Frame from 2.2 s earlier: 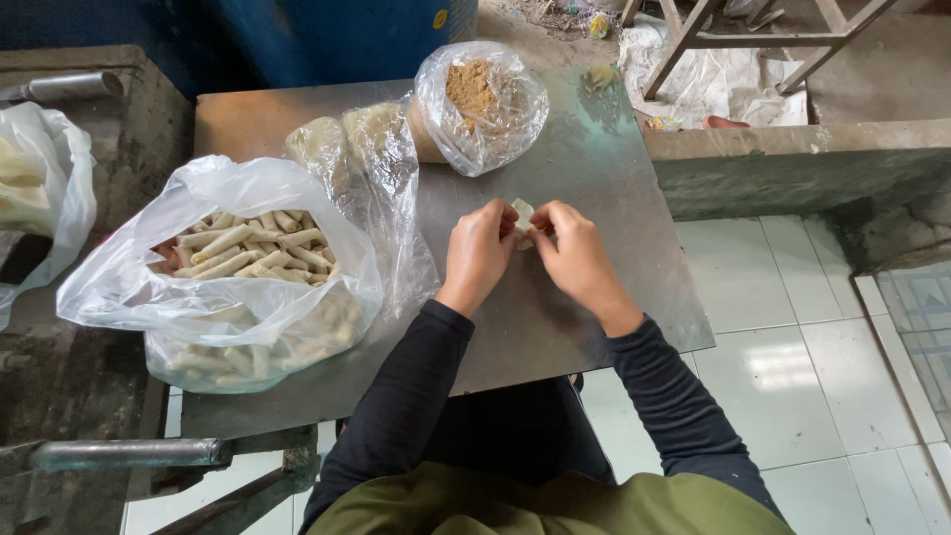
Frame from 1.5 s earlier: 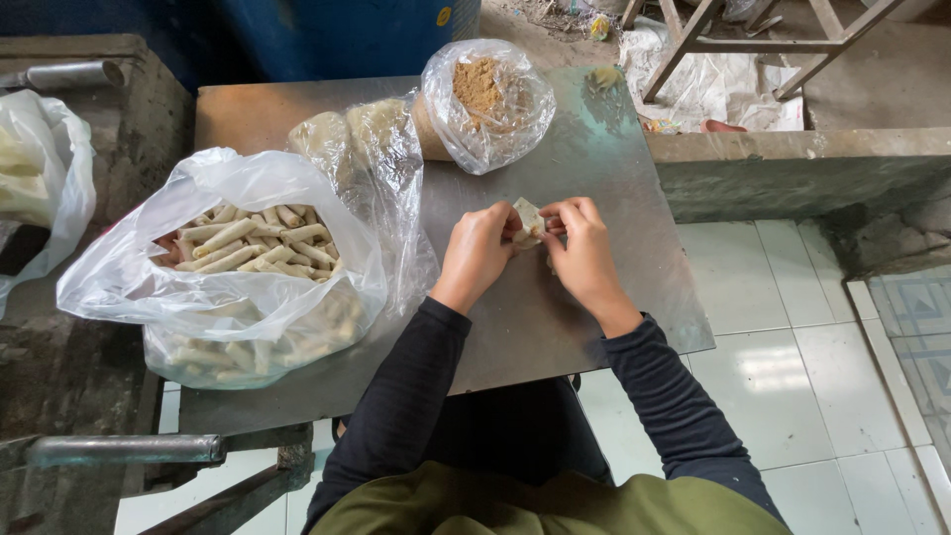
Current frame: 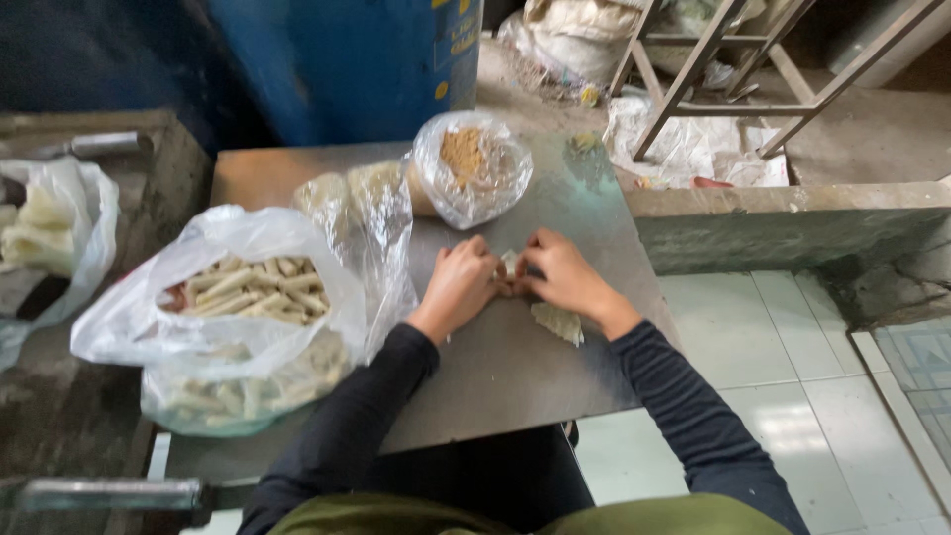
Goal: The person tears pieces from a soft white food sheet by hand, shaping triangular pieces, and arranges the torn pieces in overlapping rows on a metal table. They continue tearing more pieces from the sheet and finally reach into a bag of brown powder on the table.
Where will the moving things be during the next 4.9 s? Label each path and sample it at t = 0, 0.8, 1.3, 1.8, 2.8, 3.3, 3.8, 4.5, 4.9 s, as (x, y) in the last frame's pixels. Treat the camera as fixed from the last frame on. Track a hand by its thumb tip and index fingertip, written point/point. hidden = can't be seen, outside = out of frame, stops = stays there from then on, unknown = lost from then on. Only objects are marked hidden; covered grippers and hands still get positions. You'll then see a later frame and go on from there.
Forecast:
small filled pastry wrapper: (510, 269) (509, 260) (512, 255) (514, 248) hidden hidden hidden hidden hidden
small filled pastry wrapper: (557, 321) (557, 321) (557, 321) (560, 319) (497, 290) (497, 290) (488, 288) stops
small clear plastic spoon: hidden hidden hidden hidden hidden (466, 147) (526, 172) (519, 292) (517, 302)
left hand: (504, 286)/(499, 278) (500, 262)/(492, 257) (498, 243)/(490, 246) (525, 248)/(517, 240) (423, 313)/(414, 298) (486, 286)/(474, 279) (468, 288)/(465, 282) stops
right hand: (518, 285)/(521, 273) (517, 264)/(526, 256) (519, 254)/(527, 250) (550, 298)/(563, 284) (461, 194)/(452, 175) (468, 127)/(464, 136) (578, 158)/(561, 163) (550, 289)/(539, 288) (555, 326)/(531, 315)

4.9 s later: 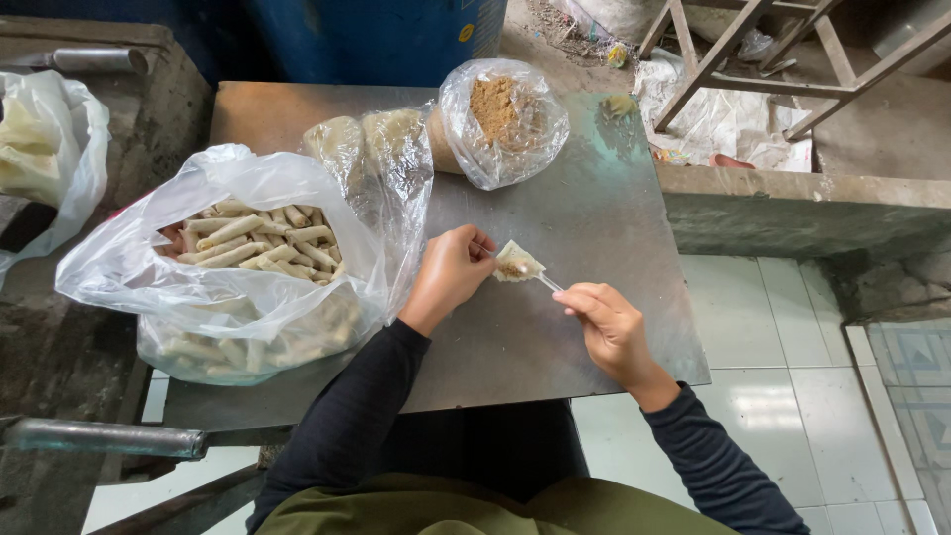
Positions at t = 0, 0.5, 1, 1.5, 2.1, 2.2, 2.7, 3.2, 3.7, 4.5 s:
small filled pastry wrapper: (514, 263) (522, 263) (524, 260) (524, 258) (521, 255) (517, 255) (519, 253) (522, 255) (520, 249) (516, 244)
small clear plastic spoon: (541, 276) (568, 117) (506, 119) stops
left hand: (492, 259)/(486, 247) (497, 256)/(498, 248) (502, 260)/(505, 245) (511, 263)/(513, 242) (520, 268)/(507, 249) (514, 280)/(508, 258) (515, 264)/(506, 259) (519, 263)/(511, 258) (526, 253)/(509, 245) (518, 246)/(508, 245)
right hand: (583, 307)/(560, 294) (629, 139)/(610, 126) (548, 267)/(554, 257) (537, 265)/(542, 256) (532, 272)/(522, 260) (531, 274)/(522, 262) (536, 268)/(524, 261) (523, 261)/(528, 249) (528, 256)/(534, 246) (523, 243)/(529, 238)

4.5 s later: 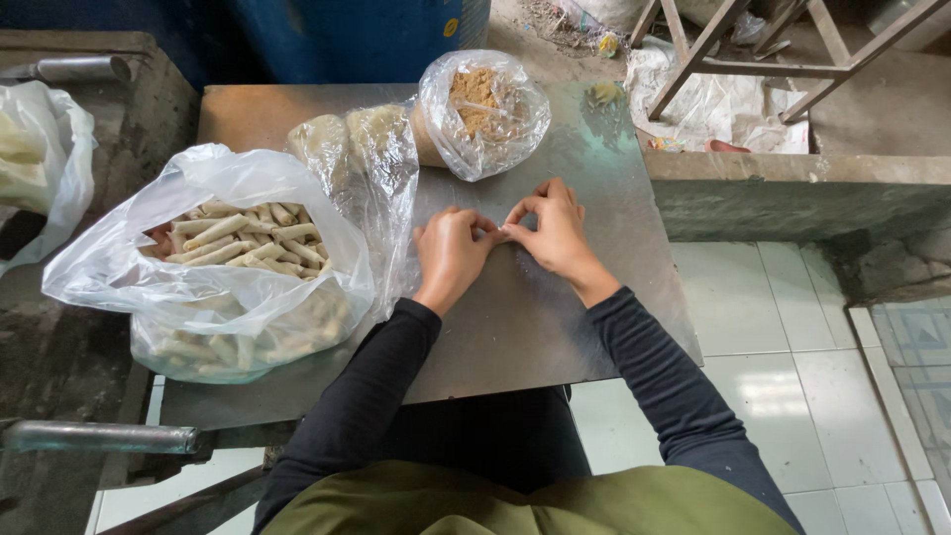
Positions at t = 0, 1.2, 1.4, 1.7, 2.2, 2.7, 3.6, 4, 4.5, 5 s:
clear plastic bag of wrappers: (363, 174) (363, 174) (363, 174) (363, 174) (363, 174) (424, 219) (489, 362) (500, 392) (517, 395) (517, 404)
left hand: (500, 234)/(491, 233) (507, 217)/(495, 213) (500, 217)/(488, 214) (268, 225)/(218, 219) (228, 370)/(211, 364) (415, 336)/(392, 300) outside outside (357, 411)/(353, 381) (440, 472)/(391, 385)
right hand: (507, 232)/(513, 226) (538, 182)/(542, 181) (534, 188)/(538, 187) (515, 202)/(525, 199) (395, 318)/(376, 305) (526, 312)/(519, 310) (436, 391)/(411, 338) (435, 443)/(397, 367) (447, 396)/(403, 367) (487, 415)/(467, 394)

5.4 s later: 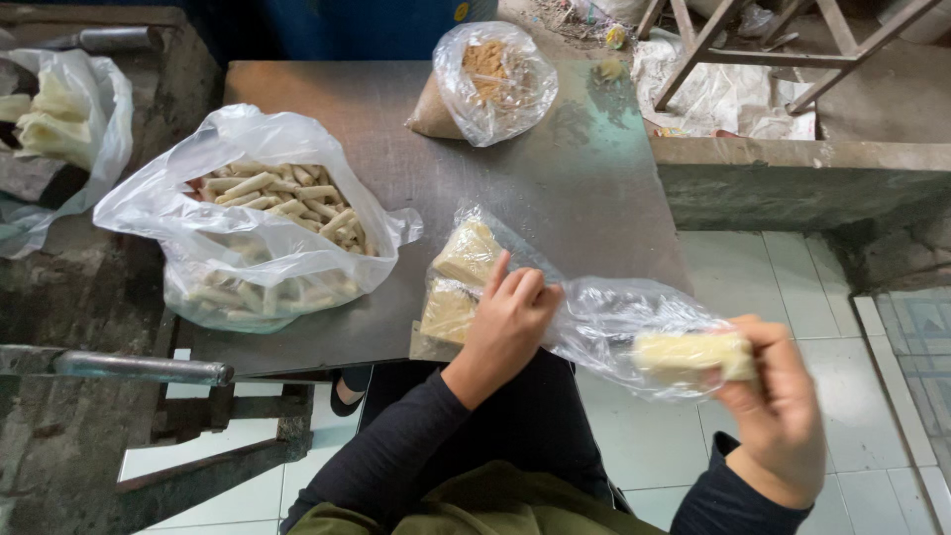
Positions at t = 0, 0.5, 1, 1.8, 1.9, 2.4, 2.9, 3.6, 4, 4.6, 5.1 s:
clear plastic bag of wrappers: (542, 305) (603, 470) (555, 464) (505, 421) (505, 409) stops
stack of pale pastry wrappers: (691, 357) (504, 306) (758, 211) (551, 189) (451, 233) (725, 158) (535, 166) (496, 155) (503, 159) (506, 178) (508, 177)
ragged white wrapper scrap: (428, 345) (428, 345) (428, 345) (428, 341) (416, 321) (407, 255) (401, 204) stops
left hand: (545, 303)/(559, 276) (541, 471)/(555, 437) (503, 475)/(541, 410) (471, 400)/(472, 363) (445, 361)/(451, 334) (451, 284)/(459, 270) (505, 143)/(485, 120) (491, 171)/(500, 160) (506, 181)/(500, 160) (493, 175)/(496, 171) (496, 176)/(499, 170)
right hand: (722, 373)/(724, 338) (518, 310)/(523, 281) (747, 213)/(764, 208) (571, 193)/(579, 182) (463, 228)/(469, 216) (726, 151)/(743, 139) (539, 132)/(529, 140) (514, 174)/(510, 154) (525, 159)/(522, 154) (586, 91)/(584, 84) (580, 98)/(567, 93)

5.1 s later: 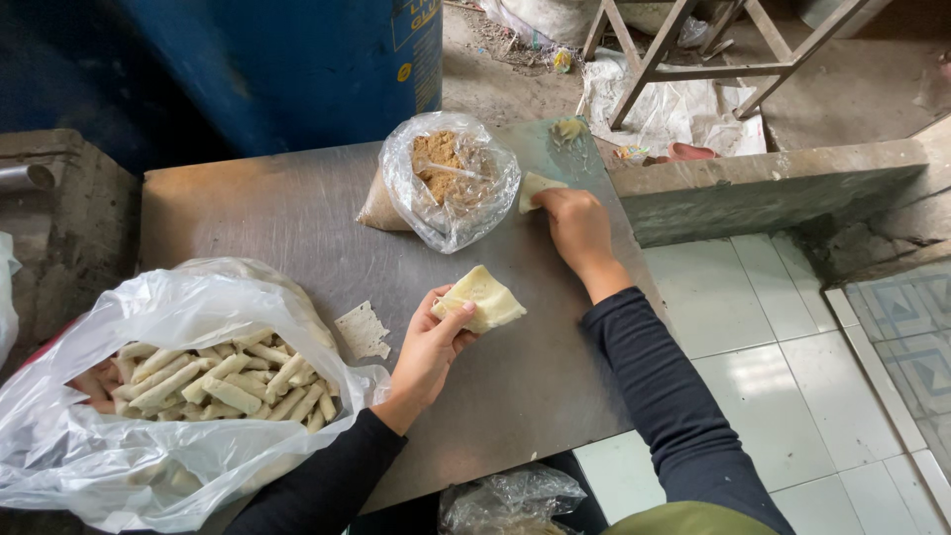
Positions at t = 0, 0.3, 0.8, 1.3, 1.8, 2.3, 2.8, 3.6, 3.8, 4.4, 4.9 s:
stack of pale pastry wrappers: (480, 300) (480, 301) (470, 287) (469, 295) (472, 296) (476, 298) (477, 291) (460, 289) (461, 289) (462, 286) (474, 295)
thin triangular pastry sheet: hidden hidden hidden (474, 284) (538, 194) (537, 197) stops
thin triangular pastry sheet: hidden hidden hidden hidden hidden hidden hidden hidden hidden (466, 289) (544, 234)
left hand: (466, 304)/(468, 289) (466, 304)/(468, 289) (447, 293)/(466, 277) (461, 298)/(461, 288) (460, 296)/(460, 289) (464, 298)/(464, 290) (437, 289)/(467, 283) (473, 306)/(460, 278) (481, 316)/(459, 277) (476, 310)/(459, 278) (465, 296)/(462, 286)
right hand: (548, 199)/(533, 195) (546, 210)/(532, 202) (480, 311)/(480, 291) (484, 291)/(480, 286) (552, 210)/(539, 203) (549, 214)/(536, 204) (501, 312)/(500, 277) (488, 310)/(483, 302) (490, 312)/(484, 297) (486, 301)/(482, 297) (553, 222)/(546, 218)

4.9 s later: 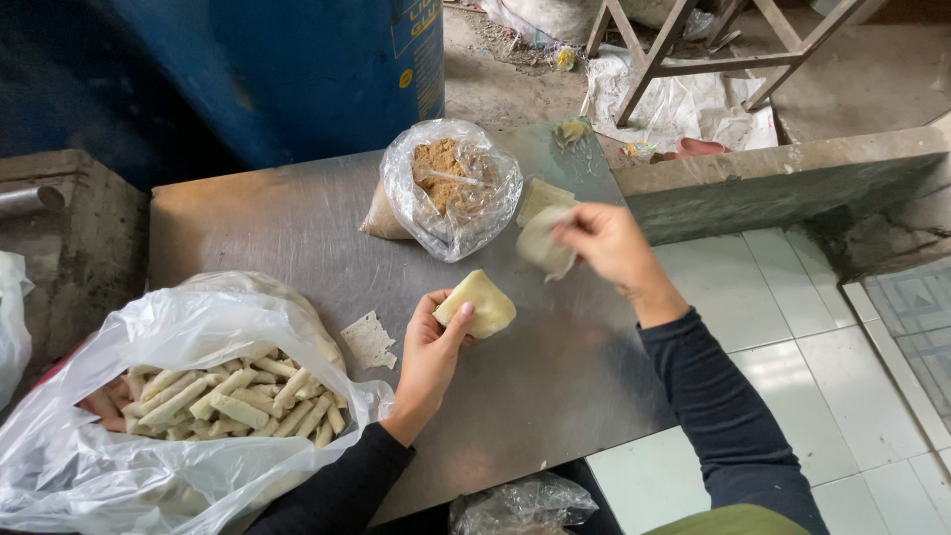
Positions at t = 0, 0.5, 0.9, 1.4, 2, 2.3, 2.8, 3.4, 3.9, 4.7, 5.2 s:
thin triangular pastry sheet: (547, 242) (546, 205) (547, 207) (548, 214) (548, 214) (548, 214) (548, 214) hidden hidden hidden hidden
thin triangular pastry sheet: hidden hidden hidden hidden (475, 297) (475, 297) (485, 298) (547, 213) (546, 214) stops
left hand: (468, 306)/(465, 296) (469, 304)/(466, 294) (470, 305)/(467, 294) (455, 303)/(464, 295) (481, 317)/(470, 290) (482, 317)/(469, 290) (479, 312)/(468, 299) (472, 308)/(464, 297) (472, 308)/(463, 297) (489, 324)/(471, 292) (487, 323)/(472, 291)
right hand: (556, 229)/(549, 225) (564, 223)/(551, 217) (563, 230)/(548, 223) (523, 275)/(526, 243) (498, 308)/(489, 305) (498, 312)/(490, 312) (504, 301)/(497, 298) (571, 229)/(555, 222) (568, 238)/(551, 232) (502, 326)/(494, 309) (502, 316)/(493, 304)

